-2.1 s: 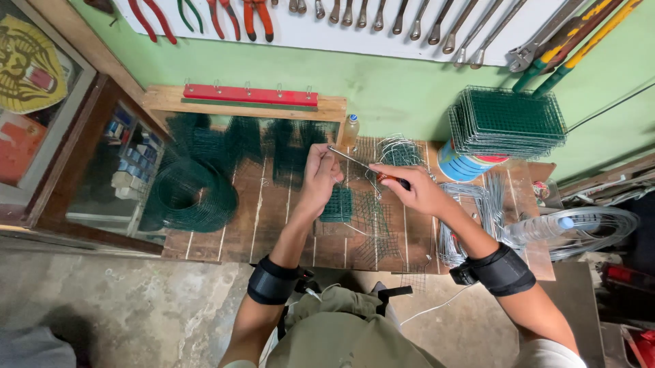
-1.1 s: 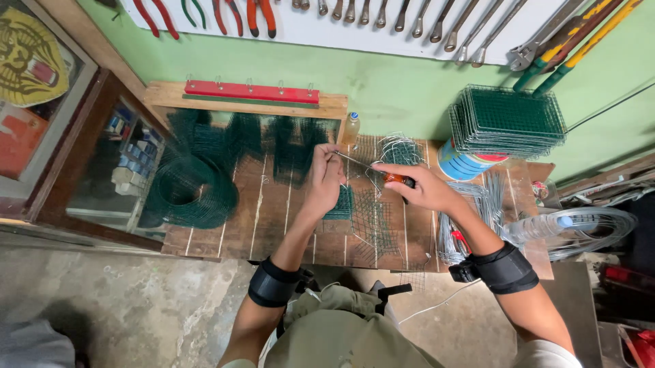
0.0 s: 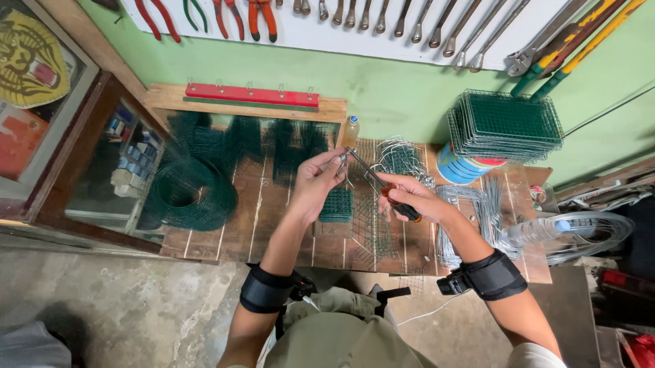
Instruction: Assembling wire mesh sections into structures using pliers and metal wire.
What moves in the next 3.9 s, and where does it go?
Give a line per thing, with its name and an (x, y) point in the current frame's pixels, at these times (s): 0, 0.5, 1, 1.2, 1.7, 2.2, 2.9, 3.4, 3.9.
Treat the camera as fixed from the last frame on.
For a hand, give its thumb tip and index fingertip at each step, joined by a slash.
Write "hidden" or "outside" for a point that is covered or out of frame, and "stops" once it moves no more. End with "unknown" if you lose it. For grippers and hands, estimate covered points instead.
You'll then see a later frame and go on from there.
orange and black screwdriver: (385, 188) (379, 172) (380, 185) (375, 177) (370, 173) (379, 182) (391, 189) (401, 219) (417, 229)
small green mesh panel with wire hook: (366, 202) (365, 206) (371, 211) (369, 212) (375, 217) (378, 218) (368, 195) (378, 184) (388, 165)
left hand: (338, 159)/(346, 150) (335, 158)/(340, 148) (336, 162)/(340, 151) (336, 162)/(340, 151) (339, 167)/(342, 154) (345, 169)/(349, 156) (347, 172)/(350, 156) (355, 166)/(352, 153) (366, 155)/(362, 144)
right hand: (390, 190)/(374, 171) (382, 189)/(374, 166) (379, 196)/(368, 171) (377, 197)/(366, 169) (374, 182)/(370, 165) (374, 187)/(373, 162) (386, 195)/(387, 187) (390, 235)/(395, 223) (422, 222)/(426, 217)

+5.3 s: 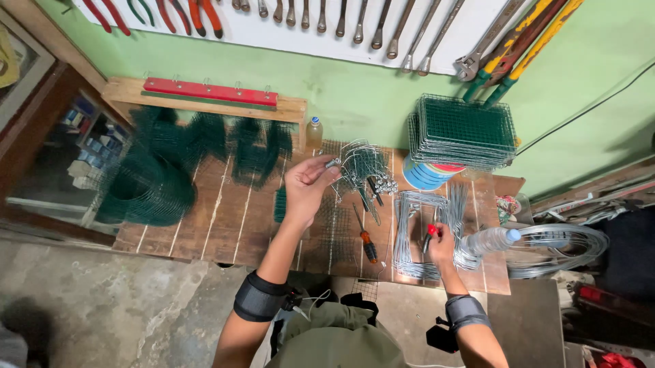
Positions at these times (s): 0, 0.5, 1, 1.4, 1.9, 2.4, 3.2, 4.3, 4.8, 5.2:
red-handled pliers: (430, 234) (414, 184) (386, 189) (385, 188) (388, 190) (396, 190) (398, 183) (406, 174) (368, 163) (347, 136)
small green mesh panel with wire hook: (358, 188) (376, 204) (377, 211) (377, 213) (383, 222) (393, 233) (383, 216) (356, 182) (335, 123) (336, 128)
left hand: (334, 170)/(333, 157) (355, 179)/(355, 167) (357, 185)/(358, 173) (356, 186)/(358, 175) (361, 193)/(364, 180) (369, 199)/(375, 187) (363, 193)/(364, 180) (340, 182)/(341, 169) (327, 174)/(324, 163) (327, 190)/(328, 178)
right hand: (435, 231)/(435, 224) (420, 180)/(407, 180) (380, 190)/(383, 179) (376, 189)/(382, 177) (377, 188)/(386, 184) (381, 191)/(394, 181) (384, 179)/(398, 168) (393, 174)/(410, 163) (362, 159)/(369, 165) (344, 144)/(354, 126)

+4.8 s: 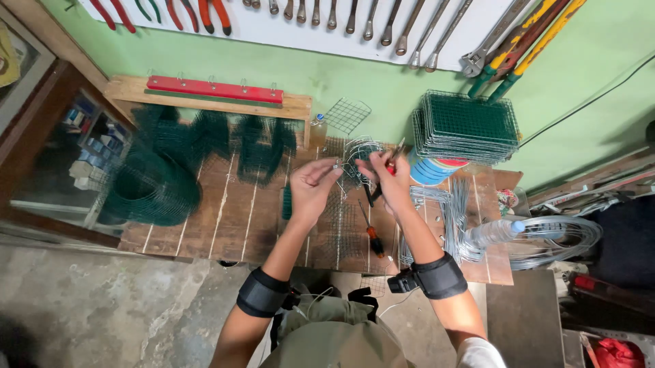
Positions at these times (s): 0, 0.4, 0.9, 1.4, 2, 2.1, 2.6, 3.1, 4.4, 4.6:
red-handled pliers: (391, 163) (371, 137) (354, 149) (388, 165) (404, 159) (402, 159) (394, 156) (396, 158) (430, 248) (432, 242)
small green mesh panel with wire hook: (347, 121) (347, 126) (331, 138) (355, 165) (373, 159) (371, 160) (368, 164) (368, 165) (351, 147) (349, 145)
left hand: (338, 172)/(336, 161) (339, 187)/(340, 176) (314, 158)/(313, 142) (342, 169)/(343, 157) (368, 177)/(365, 169) (366, 174)/(361, 170) (360, 173)/(355, 165) (361, 170)/(357, 169) (343, 157)/(343, 153) (339, 154)/(338, 151)
right hand: (373, 156)/(379, 162) (355, 142)/(364, 123) (348, 158)/(353, 122) (373, 167)/(370, 159) (387, 170)/(389, 168) (385, 169)/(386, 168) (380, 167)/(382, 166) (381, 171)/(382, 169) (421, 241)/(423, 243) (420, 238)/(426, 234)

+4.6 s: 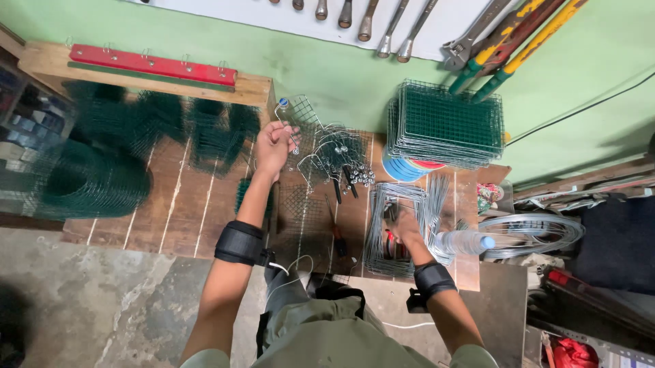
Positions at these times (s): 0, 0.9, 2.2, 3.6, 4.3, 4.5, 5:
small green mesh panel with wire hook: (301, 118) (266, 107) (257, 114) (261, 130) (247, 146) stops
left hand: (289, 128)/(289, 124) (258, 120)/(259, 118) (250, 130)/(248, 126) (247, 136)/(248, 134) (207, 124)/(244, 105) (217, 124)/(245, 107) (203, 120)/(247, 107)
right hand: (385, 220)/(393, 215) (331, 174)/(336, 172) (284, 134)/(276, 106) (289, 160)/(284, 132) (276, 165)/(273, 143) (273, 167)/(271, 144) (357, 152)/(350, 145)

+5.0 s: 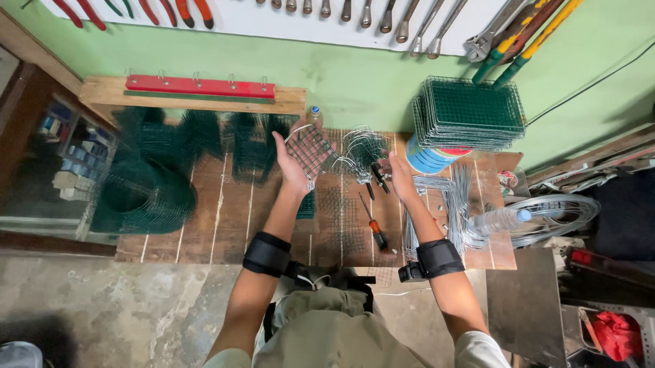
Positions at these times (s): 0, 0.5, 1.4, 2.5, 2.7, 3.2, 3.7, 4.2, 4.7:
small green mesh panel with wire hook: (309, 150) (315, 145) (307, 143) (348, 140) (343, 139) (337, 139) stops
left hand: (271, 132)/(305, 119) (276, 130)/(311, 115) (269, 134)/(298, 117) (338, 126)/(329, 107) (334, 126)/(332, 111) (324, 125)/(320, 111) stops
right hand: (393, 154)/(383, 150) (378, 181)/(380, 176) (364, 173)/(363, 174) (353, 172)/(355, 181) (352, 171)/(358, 184) (384, 161)/(386, 140) (394, 150)/(390, 138) (402, 151)/(397, 145) (397, 160)/(393, 152)

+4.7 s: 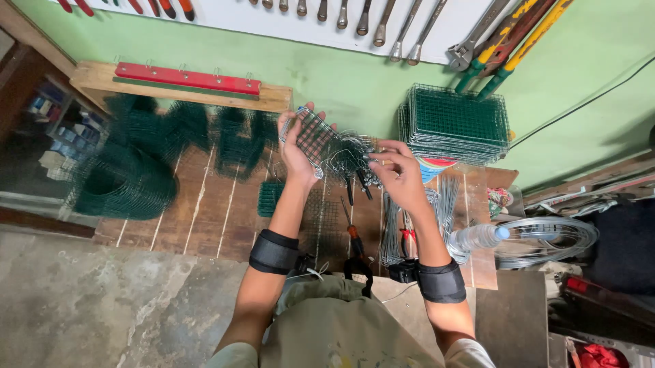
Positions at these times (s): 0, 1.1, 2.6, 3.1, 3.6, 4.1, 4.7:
small green mesh panel with wire hook: (311, 137) (302, 140) (298, 142) (303, 147) (307, 148) (305, 148) (299, 145)
small green mesh panel with wire hook: hidden hidden (352, 153) (357, 108) (345, 156) (335, 157) hidden
left hand: (298, 120)/(296, 113) (285, 124)/(285, 120) (282, 124)/(280, 116) (284, 132)/(292, 133) (287, 133)/(293, 123) (291, 132)/(292, 121) (275, 131)/(274, 121)
right hand: (374, 165)/(371, 156) (364, 172)/(374, 154) (378, 172)/(377, 173) (398, 146)/(400, 146) (364, 166)/(367, 166) (356, 167)/(356, 156) (352, 157)/(368, 125)

